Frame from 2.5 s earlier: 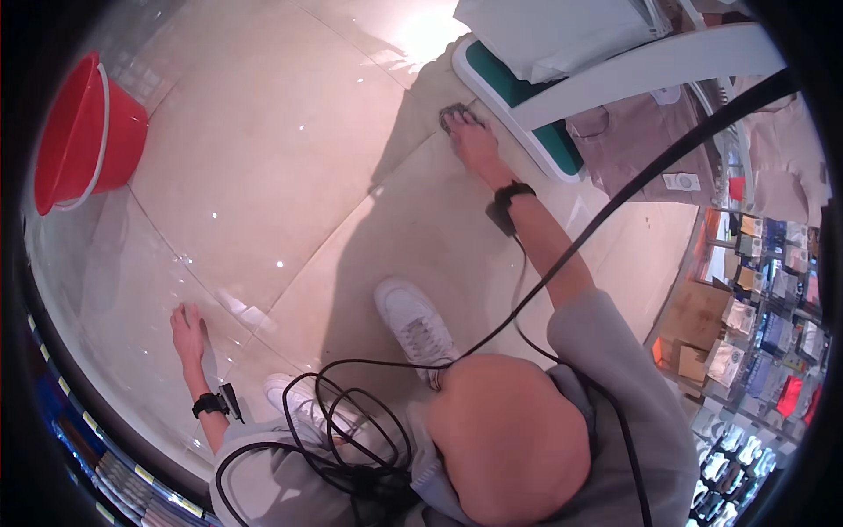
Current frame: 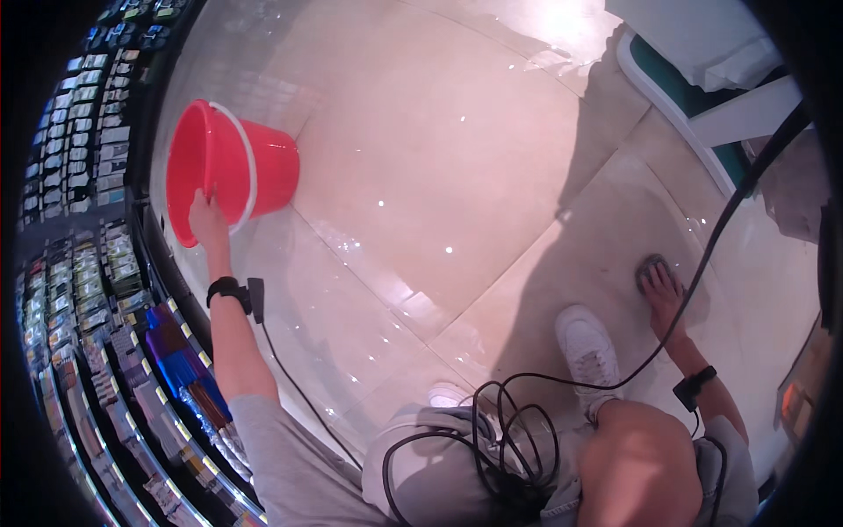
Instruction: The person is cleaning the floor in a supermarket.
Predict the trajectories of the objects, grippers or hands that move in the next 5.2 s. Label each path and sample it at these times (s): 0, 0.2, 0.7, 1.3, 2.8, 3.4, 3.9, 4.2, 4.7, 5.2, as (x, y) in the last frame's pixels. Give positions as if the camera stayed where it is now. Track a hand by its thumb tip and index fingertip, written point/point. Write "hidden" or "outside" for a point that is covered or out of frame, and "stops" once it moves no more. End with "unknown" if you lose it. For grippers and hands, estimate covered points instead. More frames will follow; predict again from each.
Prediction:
red plastic bucket: (232, 169) (232, 179) (267, 215) (280, 223) (257, 263) stops
steel wool scrubber: (653, 274) (647, 264) (642, 253) (643, 245) (323, 327) (277, 225) (278, 168) (270, 287) (382, 453) (271, 340)
left hand: (213, 189)/(206, 195) (216, 200)/(211, 207) (271, 261)/(263, 266) (302, 248)/(291, 253) (409, 425)/(387, 428) (430, 458)/(411, 462) (455, 465)/(444, 465) (447, 469)/(435, 467) (457, 475)/(447, 471) (457, 469)/(446, 468)
right hand: (658, 301)/(647, 278) (653, 290)/(641, 267) (644, 279)/(631, 254) (646, 269)/(633, 245) (325, 317)/(316, 325) (278, 226)/(276, 225) (275, 185)/(268, 166) (283, 297)/(271, 288) (391, 456)/(385, 459) (271, 342)/(262, 339)

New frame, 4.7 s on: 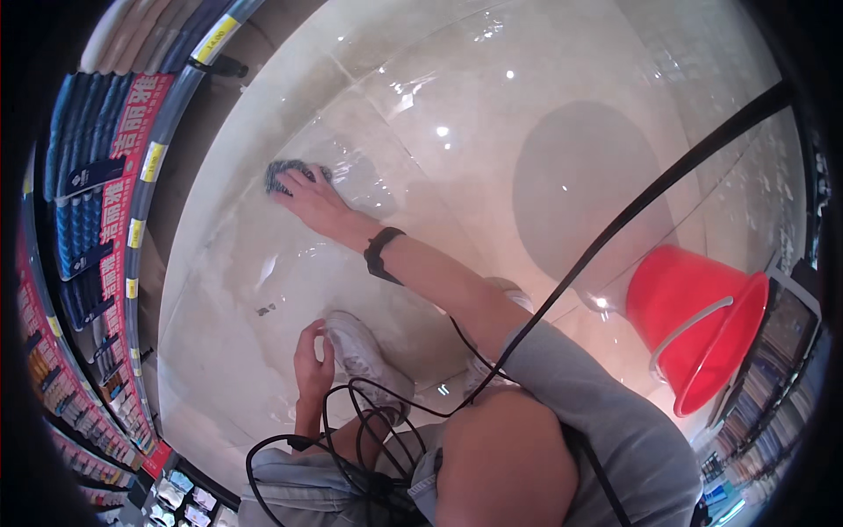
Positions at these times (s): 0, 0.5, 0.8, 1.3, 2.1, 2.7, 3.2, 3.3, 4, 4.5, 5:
steel wool scrubber: (294, 177) (562, 40) (532, 22) (252, 160) (263, 154) (273, 152) (256, 174) (227, 206) (225, 196) (286, 137) (486, 13)
left hand: (324, 339)/(320, 320) (321, 326)/(315, 308) (290, 325)/(281, 309) (318, 279)/(311, 266) (310, 317)/(311, 311) (305, 311)/(301, 305) (285, 301)/(255, 295) (289, 306)/(252, 303) (271, 313)/(248, 305) stops
right hand: (295, 197)/(281, 183) (562, 41)/(568, 24) (514, 30)/(521, 12) (268, 167)/(245, 165) (283, 166)/(264, 168) (289, 152)/(273, 164) (268, 175)/(253, 187) (243, 208)/(227, 218) (235, 196)/(220, 207) (304, 136)/(284, 146) (490, 25)/(480, 11)

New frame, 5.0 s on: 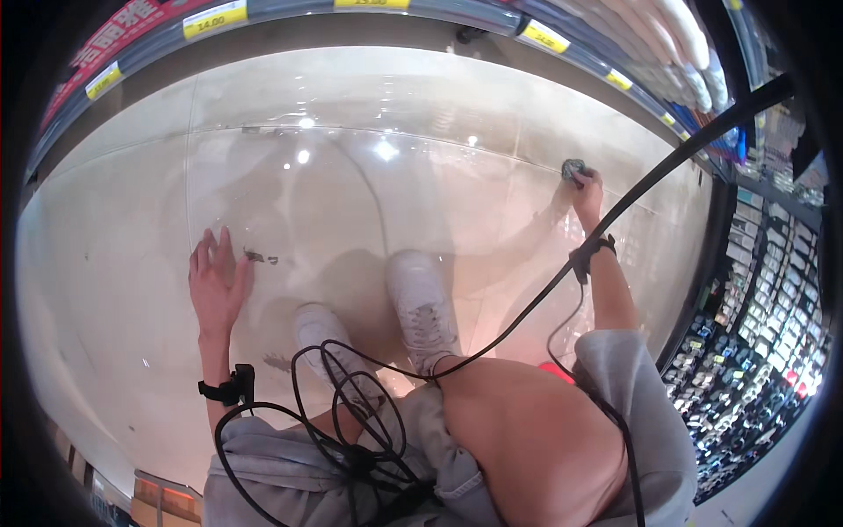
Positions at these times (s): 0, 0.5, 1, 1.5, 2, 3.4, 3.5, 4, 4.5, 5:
steel wool scrubber: (574, 171) (550, 149) (415, 96) (589, 160) (341, 80) (297, 71) (365, 71) (394, 77) (237, 73) (99, 218)
left hand: (243, 260)/(225, 230) (238, 258)/(224, 230) (241, 257)/(223, 231) (242, 255)/(226, 225) (242, 261)/(222, 232) (232, 274)/(209, 248) (220, 280)/(199, 258) (212, 331)/(192, 325) (342, 367)/(337, 387) (341, 372)/(334, 411)
right hand: (569, 178)/(572, 166) (546, 149)/(555, 146) (429, 104)/(425, 88) (581, 153)/(596, 148) (334, 83)/(338, 67) (295, 74)/(291, 54) (367, 71)/(365, 53) (392, 77)/(397, 66) (239, 71)/(231, 63) (103, 220)/(101, 225)

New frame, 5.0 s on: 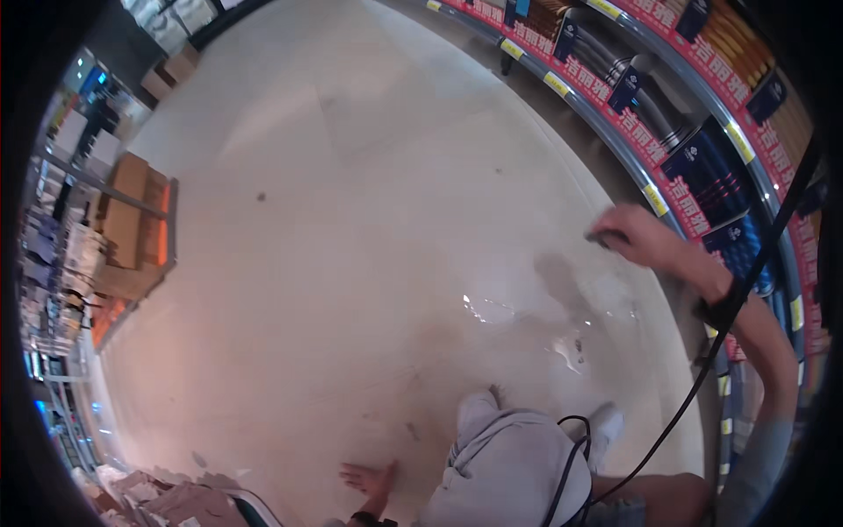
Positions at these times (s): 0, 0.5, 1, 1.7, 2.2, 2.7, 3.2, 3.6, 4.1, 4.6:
steel wool scrubber: (606, 236) (331, 235) (302, 350) (307, 344) (292, 354) (320, 351) (315, 357) stops
left hand: (395, 463)/(341, 466) (401, 463)/(345, 465) (407, 457)/(351, 461) outside outside outside outside outside outside outside
right hand: (605, 243)/(596, 236) (333, 234)/(332, 239) (310, 344)/(301, 355) (310, 339)/(305, 350) (295, 356)/(292, 364) (328, 354)/(324, 361) (323, 360)/(318, 369) (323, 358)/(318, 366) (322, 362)/(316, 370) (320, 364)/(315, 371)

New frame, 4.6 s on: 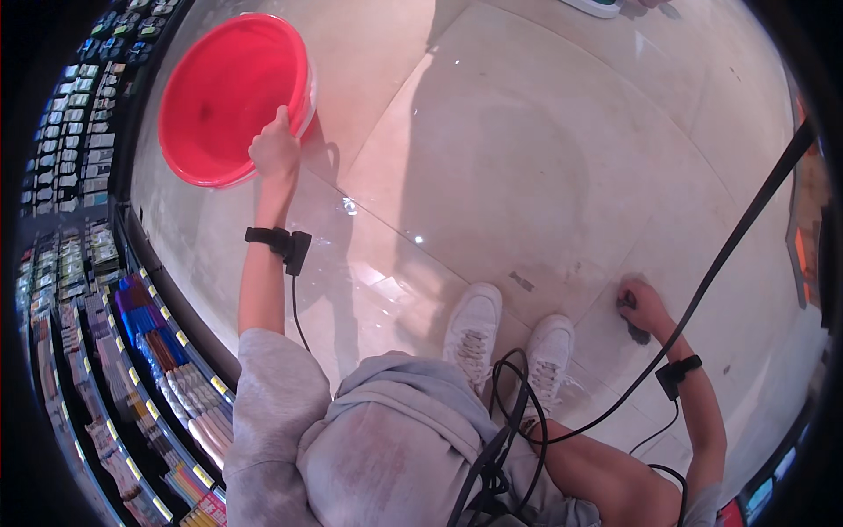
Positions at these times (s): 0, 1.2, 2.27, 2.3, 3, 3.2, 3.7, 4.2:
red plastic bucket: (237, 101) (259, 96) (264, 92) (264, 92) (291, 79) (290, 79) (270, 87) (264, 91)
left hand: (286, 130)/(283, 121) (314, 134)/(317, 129) (324, 130)/(325, 126) (326, 131)/(326, 126) (345, 134)/(343, 133) (340, 135)/(341, 131) (321, 133)/(324, 130) (325, 131)/(326, 125)

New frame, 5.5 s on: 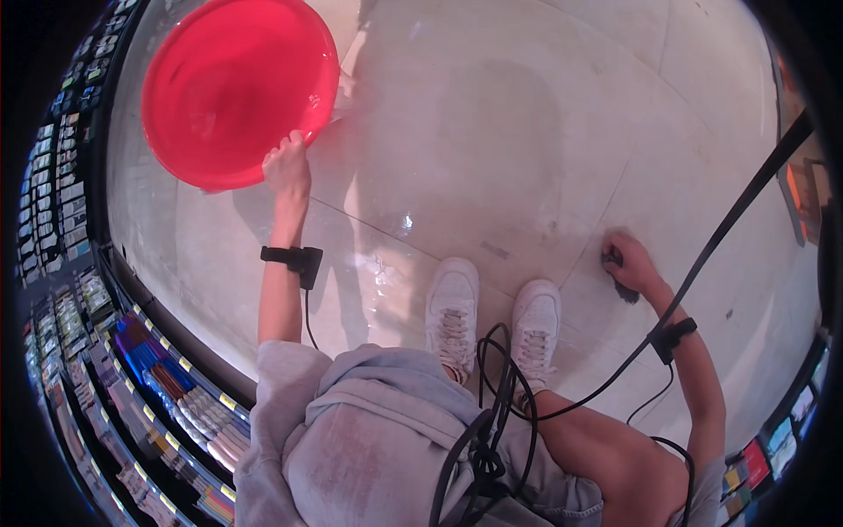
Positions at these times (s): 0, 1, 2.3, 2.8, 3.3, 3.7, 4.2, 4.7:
red plastic bucket: (241, 92) (204, 132) (215, 133) (215, 133) (215, 133) (215, 133) (215, 133) hidden
steel wool scrubber: (616, 267) (610, 273) (575, 201) (440, 56) (706, 181) (672, 141) (675, 120) (672, 112)
left hand: (293, 149)/(294, 145) (221, 157)/(218, 142) (437, 148)/(418, 116) (444, 149)/(425, 115) (449, 157)/(431, 120) (450, 162)/(433, 125) (435, 161)/(418, 125) (463, 225)/(444, 198)
right hand: (609, 265)/(610, 251) (604, 271)/(602, 260) (579, 226)/(572, 214) (437, 75)/(427, 65) (697, 182)/(704, 169) (656, 133)/(666, 119) (664, 117)/(673, 108) (657, 105)/(668, 97)

